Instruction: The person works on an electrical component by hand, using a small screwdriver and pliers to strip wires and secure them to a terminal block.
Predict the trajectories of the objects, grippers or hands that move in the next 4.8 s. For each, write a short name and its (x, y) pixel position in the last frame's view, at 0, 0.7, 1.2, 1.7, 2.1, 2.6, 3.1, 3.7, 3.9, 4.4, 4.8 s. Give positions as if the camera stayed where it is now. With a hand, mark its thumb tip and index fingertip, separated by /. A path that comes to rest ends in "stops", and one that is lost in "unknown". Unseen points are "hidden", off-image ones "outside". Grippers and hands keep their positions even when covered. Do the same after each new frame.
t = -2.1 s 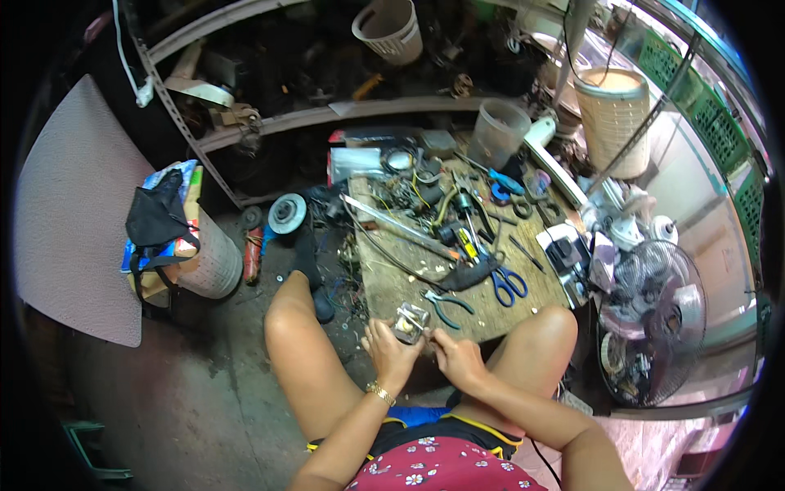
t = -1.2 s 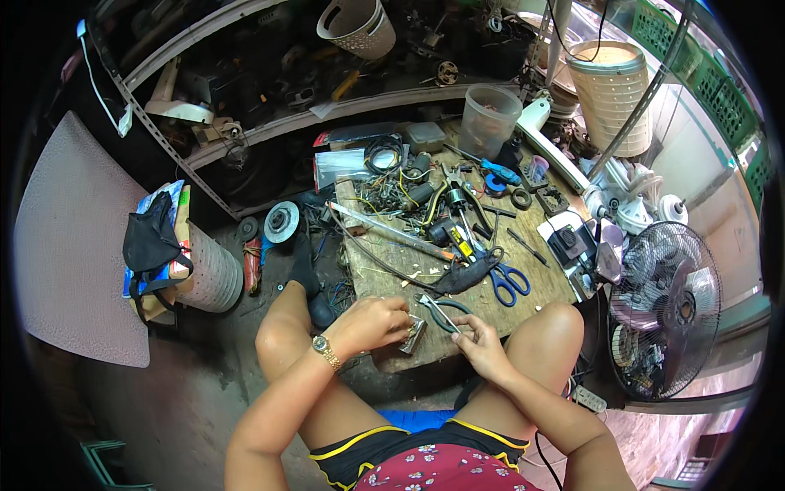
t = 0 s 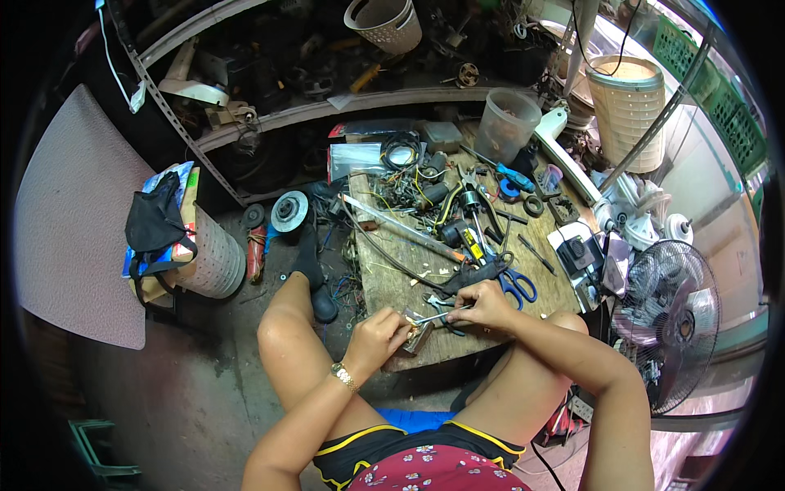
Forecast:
thin metal screwdriver shaft: (439, 315) (432, 316) (455, 297) (437, 300) (436, 301) (434, 296) (430, 301) (429, 300) (457, 293) (410, 286) (418, 314)
left hand: (408, 329)/(403, 326) (404, 327)/(400, 324) (409, 328)/(408, 317) (412, 320)/(408, 314) (414, 315)/(410, 309) (412, 315)/(412, 312) (413, 305)/(410, 305) (410, 303)/(407, 302) (415, 307)/(412, 305) (430, 337)/(409, 301) (424, 346)/(392, 307)
right hand: (449, 315)/(462, 308) (444, 317)/(460, 315) (431, 318)/(451, 310) (420, 334)/(435, 319) (421, 330)/(435, 315) (422, 328)/(435, 315) (421, 330)/(434, 316) (429, 321)/(438, 316) (454, 312)/(451, 308) (416, 301)/(422, 291) (426, 327)/(429, 321)

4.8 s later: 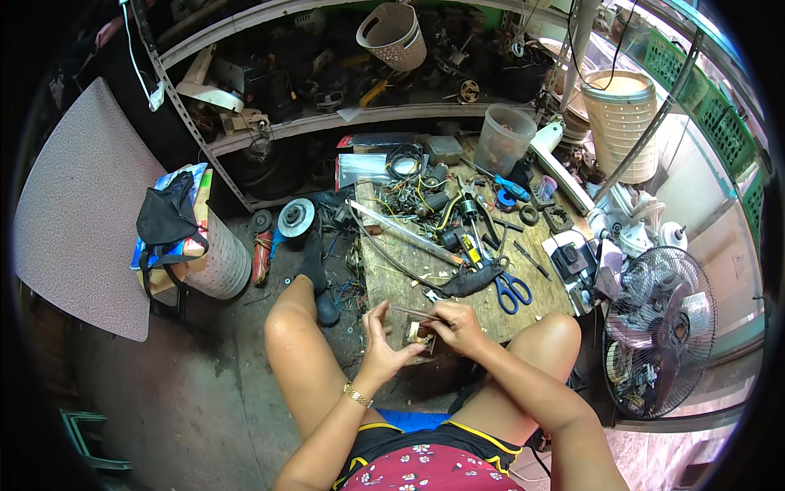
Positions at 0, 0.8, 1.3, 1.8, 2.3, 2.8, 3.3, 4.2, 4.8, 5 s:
small metal transformer: (420, 336) (425, 327) (405, 358) (411, 329) (409, 327) (407, 328) (406, 330) (415, 330) (406, 333) (405, 334)
thin metal screwdriver shaft: (417, 313) (438, 294) (448, 287) (461, 295) (438, 325) (450, 298) (430, 293) stops
yellow and black utility knife: (471, 249) (471, 249) (471, 249) (471, 249) (471, 249) (471, 249) (471, 252) (435, 318) hidden hidden
left hand: (422, 344)/(392, 306) (432, 342)/(407, 312) (419, 370)/(384, 350) (414, 346)/(393, 311) (424, 343)/(396, 313) (420, 346)/(393, 319) (414, 346)/(390, 321) (421, 346)/(395, 325) stops
right hand: (424, 325)/(427, 319) (440, 306)/(442, 299) (447, 302)/(444, 302) (464, 309)/(460, 297) (464, 338)/(444, 324) (470, 315)/(461, 301) (454, 293)/(450, 284) (438, 316)/(439, 308) (421, 327)/(419, 318) (420, 330)/(418, 324)

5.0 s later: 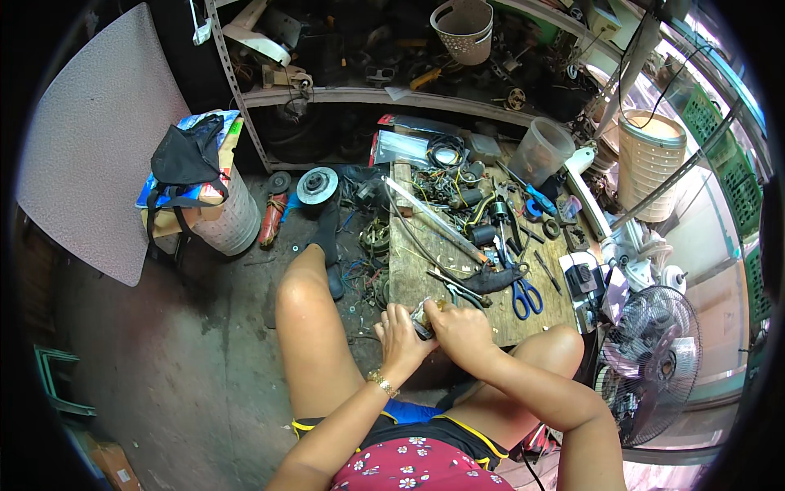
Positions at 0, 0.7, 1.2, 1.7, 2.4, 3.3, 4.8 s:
yellow and black utility knife: hidden hidden hidden (460, 342) (454, 351) (459, 348) (467, 327)
left hand: (435, 337)/(411, 311) (436, 338)/(410, 310) (440, 337)/(409, 310) (438, 329)/(430, 320) (444, 341)/(445, 349) (430, 338)/(448, 342) (437, 338)/(416, 308)
right hand: (438, 320)/(438, 313) (436, 306)/(441, 302) (428, 316)/(432, 310) (453, 329)/(446, 326) (455, 343)/(447, 331) (459, 347)/(456, 340) (438, 324)/(439, 316)

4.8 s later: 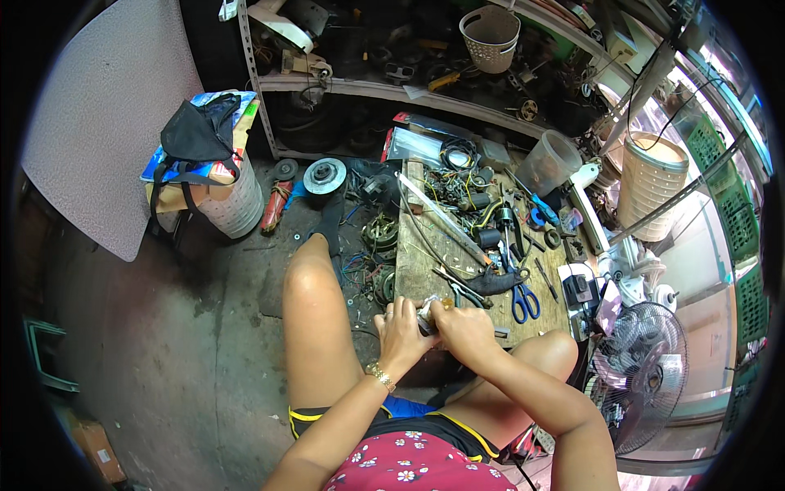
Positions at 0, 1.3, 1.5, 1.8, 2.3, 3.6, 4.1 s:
left hand: (437, 335)/(419, 304) (438, 333)/(416, 304) (439, 333)/(417, 304) (438, 330)/(417, 301) (430, 308)/(430, 309) (429, 319)/(410, 293) (437, 333)/(414, 302)
right hand: (441, 321)/(442, 313) (437, 318)/(440, 310) (450, 311)/(456, 306) (446, 306)/(447, 313) (445, 310)/(435, 293) (441, 304)/(451, 300) (439, 310)/(442, 303)

